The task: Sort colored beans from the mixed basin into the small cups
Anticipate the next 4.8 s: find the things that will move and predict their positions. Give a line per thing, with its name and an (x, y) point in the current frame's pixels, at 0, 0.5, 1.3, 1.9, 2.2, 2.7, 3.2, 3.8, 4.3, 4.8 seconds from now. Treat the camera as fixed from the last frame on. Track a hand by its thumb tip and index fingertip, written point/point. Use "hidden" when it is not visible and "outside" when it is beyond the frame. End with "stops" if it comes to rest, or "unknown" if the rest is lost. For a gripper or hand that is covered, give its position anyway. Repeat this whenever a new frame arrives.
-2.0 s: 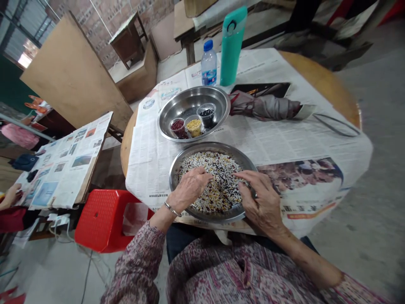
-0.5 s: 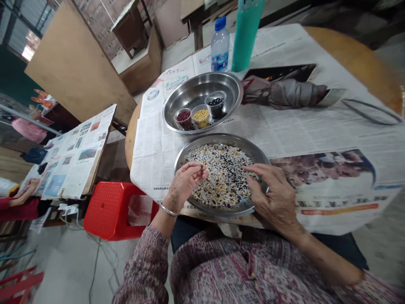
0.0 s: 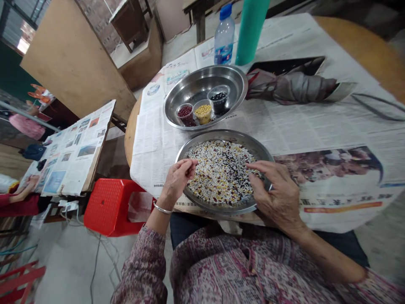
left hand: (193, 160)/(198, 164) (202, 175)/(206, 174) (187, 162)/(189, 167) (192, 166)/(199, 165) (193, 165)/(197, 167) (192, 162)/(193, 163) (191, 166)/(194, 167) (191, 163)/(192, 163) (195, 165)/(199, 166) (189, 158)/(190, 162)

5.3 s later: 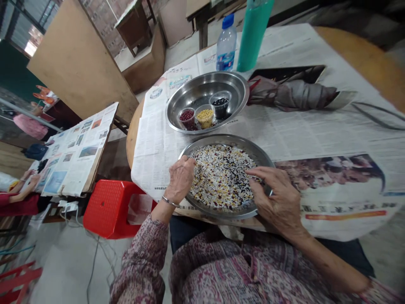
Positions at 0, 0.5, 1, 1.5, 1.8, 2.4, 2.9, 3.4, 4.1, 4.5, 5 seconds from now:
left hand: (192, 165)/(195, 166) (193, 166)/(195, 167) (197, 166)/(197, 166) (194, 167)/(196, 169) (198, 165)/(197, 169) (190, 189)/(198, 182) (192, 196)/(199, 188) (192, 194)/(199, 186) (192, 193)/(199, 186) (190, 191)/(197, 183) (183, 183)/(190, 179)
right hand: (252, 180)/(245, 173) (252, 180)/(245, 174) (252, 180)/(245, 173) (252, 181)/(244, 174) (251, 180)/(245, 173) (204, 161)/(204, 158) (205, 187)/(206, 192) (198, 162)/(194, 163) (199, 162)/(198, 165) (203, 162)/(204, 162) (204, 167)/(204, 167)

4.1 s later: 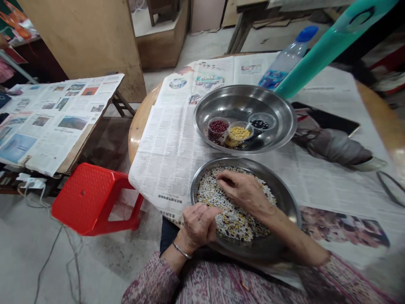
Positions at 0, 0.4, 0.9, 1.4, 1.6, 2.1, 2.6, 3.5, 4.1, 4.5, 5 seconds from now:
handful of red beans: hidden hidden hidden (213, 220) (212, 221) (213, 221) (216, 214) (219, 216) (219, 215) (216, 229) (210, 224)
left hand: (211, 216)/(222, 211) (211, 214)/(223, 209) (207, 204)/(214, 201) (221, 206)/(219, 205) (221, 211)/(217, 207) (221, 211)/(219, 208) (217, 196)/(223, 197) (222, 199)/(226, 200) (221, 198)/(227, 198) (224, 203)/(221, 211) (221, 216)/(215, 203)
right hand: (220, 180)/(216, 182) (230, 184)/(228, 183) (233, 191)/(228, 189) (224, 181)/(217, 181) (219, 179)/(211, 179) (218, 177)/(217, 180) (229, 183)/(223, 185) (216, 172)/(214, 173) (232, 194)/(228, 197) (254, 180)/(247, 173) (241, 217)/(233, 214)

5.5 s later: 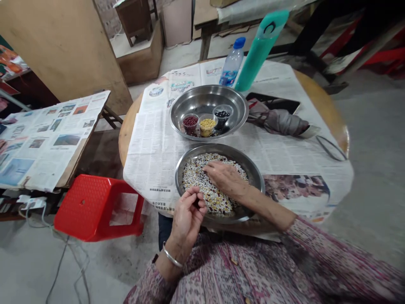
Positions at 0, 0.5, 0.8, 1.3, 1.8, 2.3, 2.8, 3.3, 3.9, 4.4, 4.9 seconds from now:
left hand: (199, 194)/(198, 190) (196, 193)/(195, 189) (198, 188)/(200, 182) (203, 187)/(206, 179) (201, 190)/(202, 184) (202, 191)/(202, 185) (200, 191)/(202, 185) (196, 184)/(199, 188) (195, 186)/(188, 199) (196, 186)/(188, 199) (204, 185)/(197, 196)
right hand: (210, 172)/(205, 175) (215, 172)/(212, 174) (214, 176)/(215, 172) (210, 186)/(209, 179) (216, 163)/(210, 163) (213, 165)/(208, 164) (213, 164)/(211, 166) (221, 191)/(218, 194) (217, 190)/(213, 193) (217, 186)/(210, 186) (216, 176)/(212, 177)

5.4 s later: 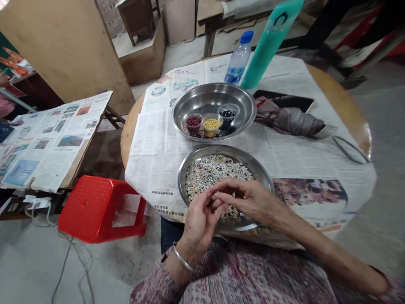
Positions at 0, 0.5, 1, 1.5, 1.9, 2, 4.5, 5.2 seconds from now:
handful of red beans: (210, 205) (206, 203) (206, 204) (202, 208) (204, 206) (203, 207) (205, 207) (205, 182)
left hand: (209, 189)/(215, 188) (203, 189)/(210, 187) (206, 191)/(210, 190) (204, 197)/(203, 191) (206, 196)/(206, 189) (205, 194)/(208, 189) (212, 192)/(208, 188) (199, 168)/(207, 166)
right hand: (217, 187)/(216, 190) (220, 182)/(216, 185) (225, 181)/(218, 182) (218, 185)/(213, 187) (231, 177)/(223, 171) (230, 180)/(223, 177) unknown

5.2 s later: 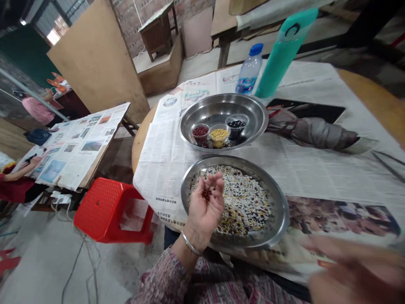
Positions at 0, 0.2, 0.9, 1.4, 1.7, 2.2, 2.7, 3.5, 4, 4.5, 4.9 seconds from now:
left hand: (202, 178)/(208, 177) (203, 178)/(208, 181) (190, 98)/(197, 116) (186, 101)/(206, 113) (190, 103)/(208, 109) (208, 121)/(211, 116) (212, 211)/(217, 210) (209, 213)/(209, 215) (209, 213)/(212, 213) stops

